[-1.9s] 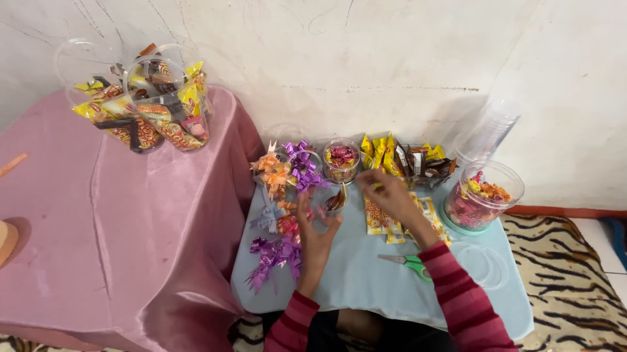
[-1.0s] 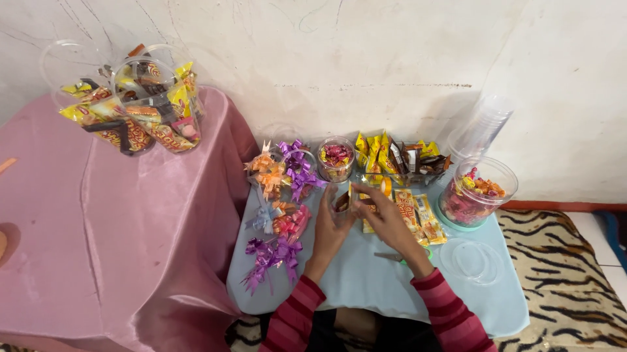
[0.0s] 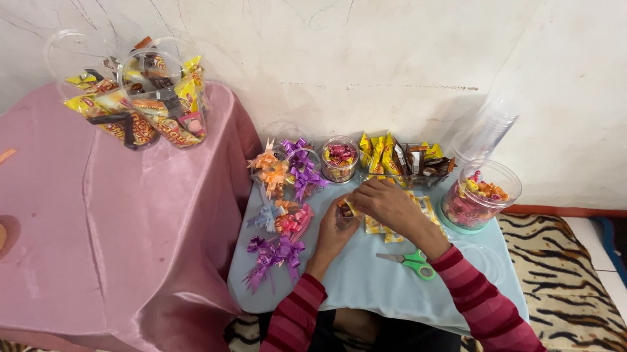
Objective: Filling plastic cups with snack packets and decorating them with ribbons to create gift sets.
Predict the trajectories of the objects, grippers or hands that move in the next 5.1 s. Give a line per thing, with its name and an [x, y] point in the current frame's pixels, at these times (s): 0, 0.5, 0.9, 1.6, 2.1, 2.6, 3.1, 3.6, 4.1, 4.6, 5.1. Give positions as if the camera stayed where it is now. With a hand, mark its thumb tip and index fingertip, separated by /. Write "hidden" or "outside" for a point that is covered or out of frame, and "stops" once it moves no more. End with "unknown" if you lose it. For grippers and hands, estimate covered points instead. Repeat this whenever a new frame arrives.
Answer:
yellow snack packet: [352, 207] hidden hidden [355, 221] [356, 220] hidden hidden hidden hidden [357, 210] [355, 221]
left hand: [361, 220]/[350, 197] [365, 217]/[350, 190] [356, 214]/[353, 192] [346, 207]/[349, 189] [348, 207]/[345, 184] [368, 224]/[351, 188] [366, 221]/[352, 189] [366, 221]/[352, 190] [362, 219]/[354, 190] [354, 211]/[353, 190] [347, 208]/[352, 191]
right hand: [354, 204]/[354, 203] [354, 205]/[360, 203] [353, 213]/[358, 207] [350, 208]/[356, 208] [349, 210]/[352, 197] [352, 215]/[355, 212] [349, 211]/[355, 211] [351, 211]/[356, 210] [362, 222]/[357, 211] [358, 215]/[359, 214] [354, 211]/[355, 200]

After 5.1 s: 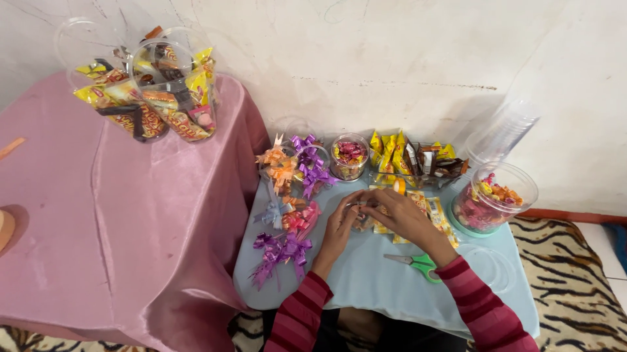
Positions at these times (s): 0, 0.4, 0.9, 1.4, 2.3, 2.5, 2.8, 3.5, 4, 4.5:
left hand: [355, 208]/[361, 191] [354, 207]/[361, 191] [357, 209]/[364, 193] [360, 210]/[364, 194] [360, 208]/[361, 190] [362, 210]/[362, 190] [361, 210]/[366, 195] [365, 213]/[368, 210] stops
right hand: [364, 212]/[364, 200] [368, 206]/[367, 193] [372, 210]/[373, 206] [372, 211]/[371, 206] [358, 216]/[360, 200] [359, 218]/[365, 208] [362, 218]/[368, 215] [367, 219]/[371, 216] [375, 212]/[374, 203] [373, 210]/[379, 207]

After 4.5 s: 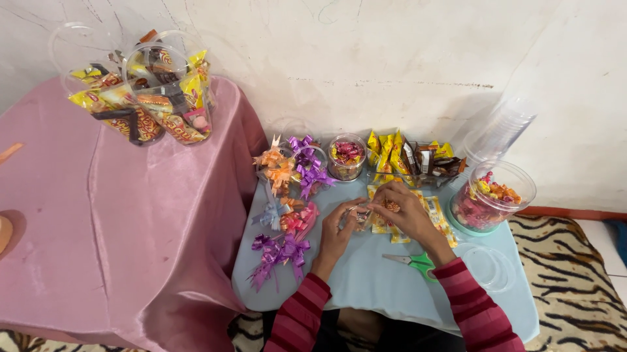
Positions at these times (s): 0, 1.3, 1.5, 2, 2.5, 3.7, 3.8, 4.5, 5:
clear plastic cup: [359, 219] [355, 217] [355, 216] [356, 217] [354, 209] [354, 201] [353, 201] [355, 208] [354, 211]
brown snack packet: [358, 215] [348, 211] [347, 210] [348, 210] [346, 200] [363, 185] [364, 186] [348, 204] [343, 208]
yellow snack packet: [362, 217] [361, 216] [362, 216] [363, 217] [355, 208] [359, 195] [359, 195] [359, 214] [354, 213]
left hand: [355, 212]/[365, 211] [359, 210]/[361, 197] [358, 209]/[359, 199] [359, 209]/[359, 198] [374, 223]/[338, 180] [363, 212]/[358, 198] [359, 209]/[357, 203] [376, 237]/[340, 182] [378, 225]/[339, 184]
right hand: [370, 209]/[376, 206] [365, 207]/[370, 206] [371, 211]/[373, 209] [373, 211]/[375, 209] [368, 216]/[362, 210] [367, 210]/[365, 206] [366, 211]/[364, 204] [382, 205]/[375, 212] [361, 214]/[359, 209]

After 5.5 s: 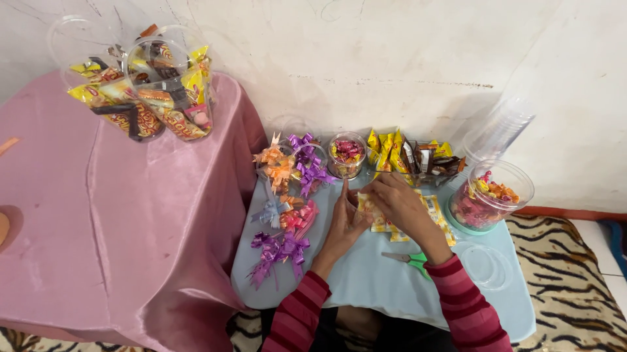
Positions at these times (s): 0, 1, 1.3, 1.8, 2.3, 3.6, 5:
left hand: [376, 218]/[346, 180] [374, 224]/[349, 186] [373, 218]/[353, 186] [367, 214]/[349, 189] [369, 217]/[352, 186] [364, 213]/[352, 187] [366, 215]/[358, 190]
right hand: [369, 195]/[366, 193] [359, 198]/[365, 197] [357, 191]/[367, 191] [357, 199]/[360, 199] [350, 201]/[358, 204] [380, 202]/[363, 203] [373, 205]/[375, 199]

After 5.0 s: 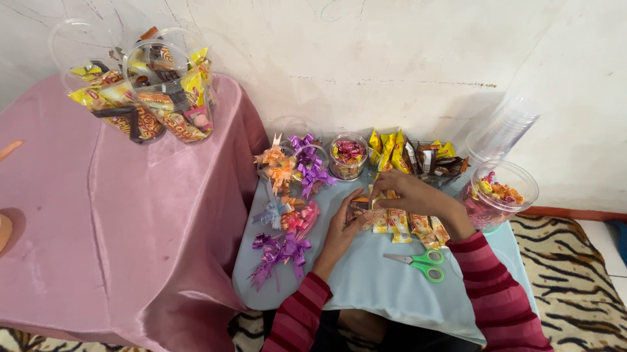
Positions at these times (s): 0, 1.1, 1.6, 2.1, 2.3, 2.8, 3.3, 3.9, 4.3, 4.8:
yellow snack packet: [372, 198] [365, 212] [364, 216] [363, 220] [363, 220] [361, 221] [365, 221] stops
left hand: [369, 216]/[360, 191] [369, 213]/[358, 185] [362, 212]/[356, 187] [360, 208]/[362, 199] [359, 206]/[360, 197] [363, 197]/[361, 193] [357, 188]/[358, 188] [352, 188]/[350, 197] [361, 197]/[354, 200] [363, 201]/[371, 183]

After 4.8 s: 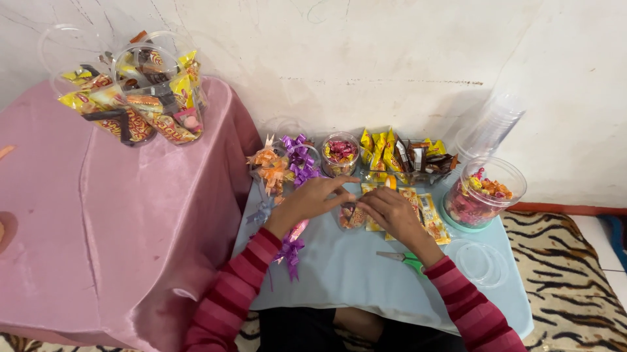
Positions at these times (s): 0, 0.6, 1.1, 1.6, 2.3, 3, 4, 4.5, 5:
clear plastic cup: [351, 215] [349, 216] [349, 216] [349, 215] [348, 212] [331, 210] [349, 211] stops
yellow snack packet: [356, 217] [354, 217] [353, 216] [352, 214] [355, 209] [337, 210] [366, 199] [363, 200] [355, 208]
left hand: [352, 200]/[360, 182] [348, 204]/[348, 194] [345, 203]/[343, 183] [348, 204]/[347, 192] [357, 206]/[348, 196] [334, 200]/[322, 193] [363, 213]/[344, 196] [363, 209]/[348, 194] [351, 207]/[346, 196]
right hand: [360, 206]/[361, 200] [360, 207]/[363, 205] [356, 206]/[360, 193] [359, 201]/[358, 194] [381, 201]/[380, 189] [410, 207]/[410, 203] [386, 172]/[382, 166] [371, 187]/[367, 183] [357, 206]/[354, 197]

